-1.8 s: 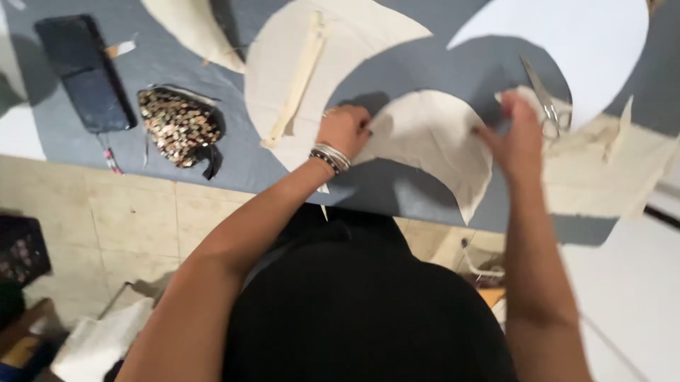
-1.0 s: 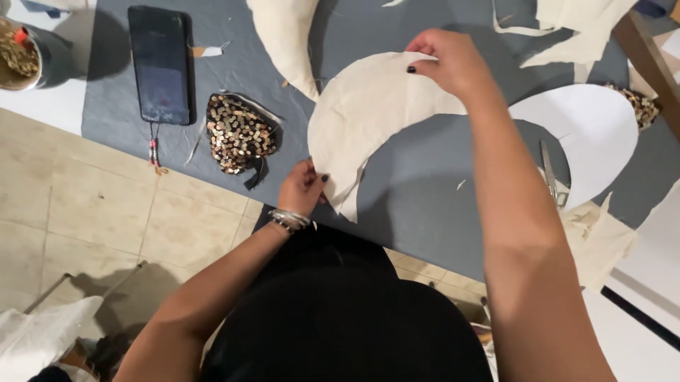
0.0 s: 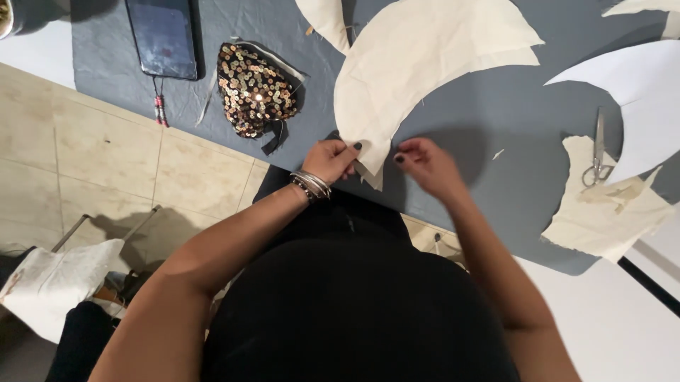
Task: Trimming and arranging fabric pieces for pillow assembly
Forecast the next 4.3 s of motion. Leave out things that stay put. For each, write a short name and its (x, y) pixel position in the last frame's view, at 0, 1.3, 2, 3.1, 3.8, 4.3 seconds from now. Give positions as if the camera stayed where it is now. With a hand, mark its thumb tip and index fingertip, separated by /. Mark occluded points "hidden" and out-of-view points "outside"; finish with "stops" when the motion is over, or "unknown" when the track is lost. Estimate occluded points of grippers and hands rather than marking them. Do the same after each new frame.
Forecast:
cream crescent fabric piece: (409, 58) (409, 53) (411, 56) (418, 46) (418, 53) (413, 55)
left hand: (357, 148)/(355, 164) (341, 131)/(330, 119) (349, 146)/(349, 140) (347, 102)/(337, 100) stops
right hand: (400, 158)/(404, 146) (372, 162)/(373, 157) (381, 144)/(373, 146) (376, 162)/(378, 170) (378, 172)/(380, 173) (394, 146)/(404, 134)

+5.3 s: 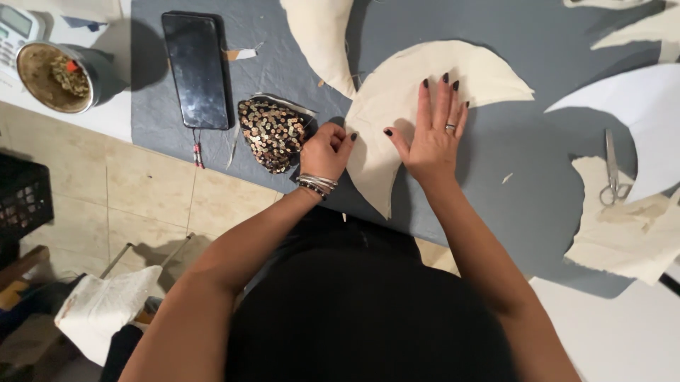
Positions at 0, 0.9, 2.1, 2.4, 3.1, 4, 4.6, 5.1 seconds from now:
cream crescent fabric piece: (409, 87) (415, 91) (424, 91) (408, 95) (409, 94) (402, 95) (414, 97) (403, 93)
left hand: (352, 137)/(341, 136) (401, 172)/(408, 166) (386, 100)/(390, 75) (374, 104)/(372, 74) (373, 84)/(373, 81) (370, 74)/(367, 69) unknown
right hand: (387, 128)/(425, 86) (413, 128)/(441, 103) (473, 113)/(481, 99) (505, 79)/(521, 78) (513, 90)/(520, 90) (514, 95)/(517, 95) (517, 92)/(522, 100) (518, 94)/(529, 92)

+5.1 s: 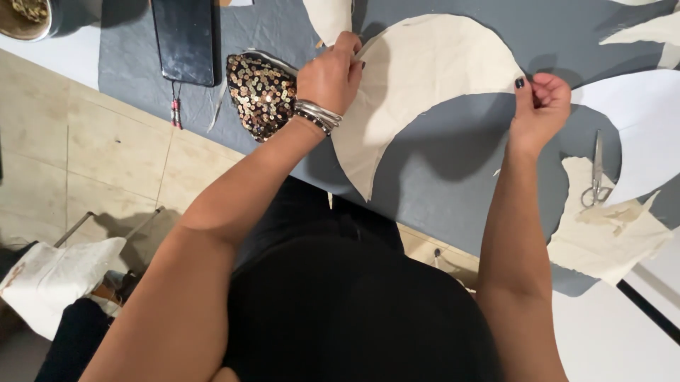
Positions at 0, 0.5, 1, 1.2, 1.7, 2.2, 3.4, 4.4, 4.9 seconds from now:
cream crescent fabric piece: (409, 66) (390, 64) (421, 54) (384, 60) (404, 66) (396, 68) (399, 122) (526, 302) (526, 302)
stuffed cream crescent pillow: (329, 16) (329, 16) (329, 16) (329, 16) (329, 16) (329, 16) outside (381, 201) (429, 178)
left hand: (355, 65)/(352, 50) (337, 103)/(336, 79) (350, 89)/(348, 81) (344, 92)/(348, 74) (363, 92)/(354, 75) (345, 72)/(354, 58) outside (377, 216)/(390, 212) (387, 197)/(407, 157)
right hand: (525, 80)/(537, 79) (399, 83)/(408, 55) (371, 80)/(385, 42) (392, 62)/(397, 33) (414, 38)/(421, 16) (424, 52)/(421, 23) (440, 117)/(451, 100) (378, 230)/(397, 198) (443, 218)/(490, 188)

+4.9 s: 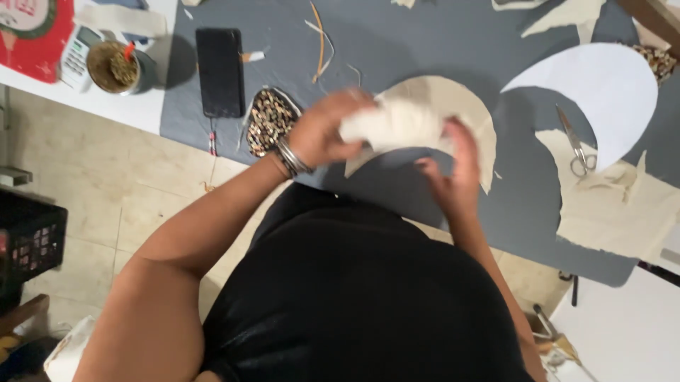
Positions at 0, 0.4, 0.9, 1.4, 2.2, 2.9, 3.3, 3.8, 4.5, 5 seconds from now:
cream crescent fabric piece: (446, 98) (431, 104) (431, 99) (419, 123) (409, 129) (424, 117) (433, 117) (442, 110) (436, 94) (438, 95)
cream crescent fabric piece: hidden hidden hidden (420, 126) (410, 132) (438, 138) stops
stuffed cream crescent pillow: (395, 124) (309, 20) (323, 5) stops
left hand: (364, 137)/(371, 102) (295, 3)/outside (351, 135)/(347, 117) (339, 145)/(332, 140) (326, 153)/(318, 147) (346, 105)/(343, 92) (384, 134)/(389, 121) (376, 86)/(379, 86) (375, 91)/(381, 74) (372, 104)/(380, 93)
right hand: (418, 160)/(446, 126) (493, 156)/(508, 150) (483, 149)/(492, 150) (469, 174)/(472, 174) (456, 168)/(460, 170) (455, 179)/(457, 179) (466, 173)/(466, 166) (462, 147)/(463, 140) (456, 153)/(464, 140) (448, 156)/(460, 140)

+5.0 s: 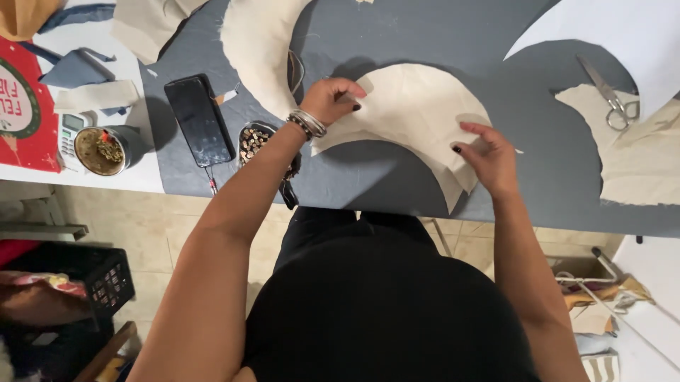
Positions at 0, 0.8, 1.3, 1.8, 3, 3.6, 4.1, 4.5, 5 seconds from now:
cream crescent fabric piece: (416, 106) (430, 116) (422, 111) (418, 105) (420, 107) (449, 143) (436, 160) (428, 172) (418, 184)
cream crescent fabric piece: (409, 146) (409, 146) (409, 146) (409, 146) (430, 127) (467, 136) (424, 154) (406, 171) (408, 186)
left hand: (358, 106)/(363, 93) (364, 115)/(376, 99) (355, 96)/(362, 83) (339, 128)/(337, 115) (367, 106)/(359, 83) (364, 100)/(372, 109) (393, 180)/(401, 167) (402, 190)/(402, 167) (384, 161)/(386, 152)
right hand: (453, 146)/(463, 125) (471, 149)/(481, 129) (473, 147)/(478, 134) (468, 143)/(475, 133) (469, 140)/(488, 122) (519, 163)/(503, 163) (436, 187)/(434, 175) (439, 181)/(437, 177) (460, 179)/(447, 166)

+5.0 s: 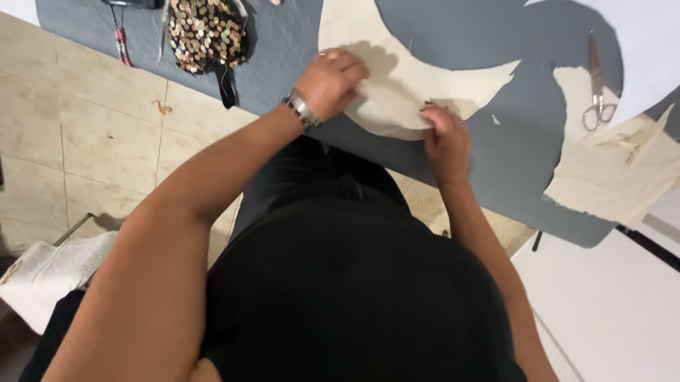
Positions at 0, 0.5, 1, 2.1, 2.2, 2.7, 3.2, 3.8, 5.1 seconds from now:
cream crescent fabric piece: (391, 90) (397, 87) (383, 58) (411, 81) (408, 77) (420, 72) (426, 87) (401, 149) (400, 120)
left hand: (357, 86)/(362, 74) (356, 57)/(368, 68) (374, 82)/(372, 69) (360, 57)/(375, 33) (364, 58)/(374, 32) (356, 40)/(372, 13) (361, 58)/(369, 42) (345, 88)/(332, 87) (396, 100)/(391, 103)
right hand: (432, 132)/(424, 112) (419, 131)/(421, 115) (373, 87)/(387, 60) (461, 107)/(476, 115) (458, 107)/(469, 112) (470, 118)/(479, 104) (472, 132)/(486, 120) (464, 165)/(463, 174) (422, 130)/(424, 122)

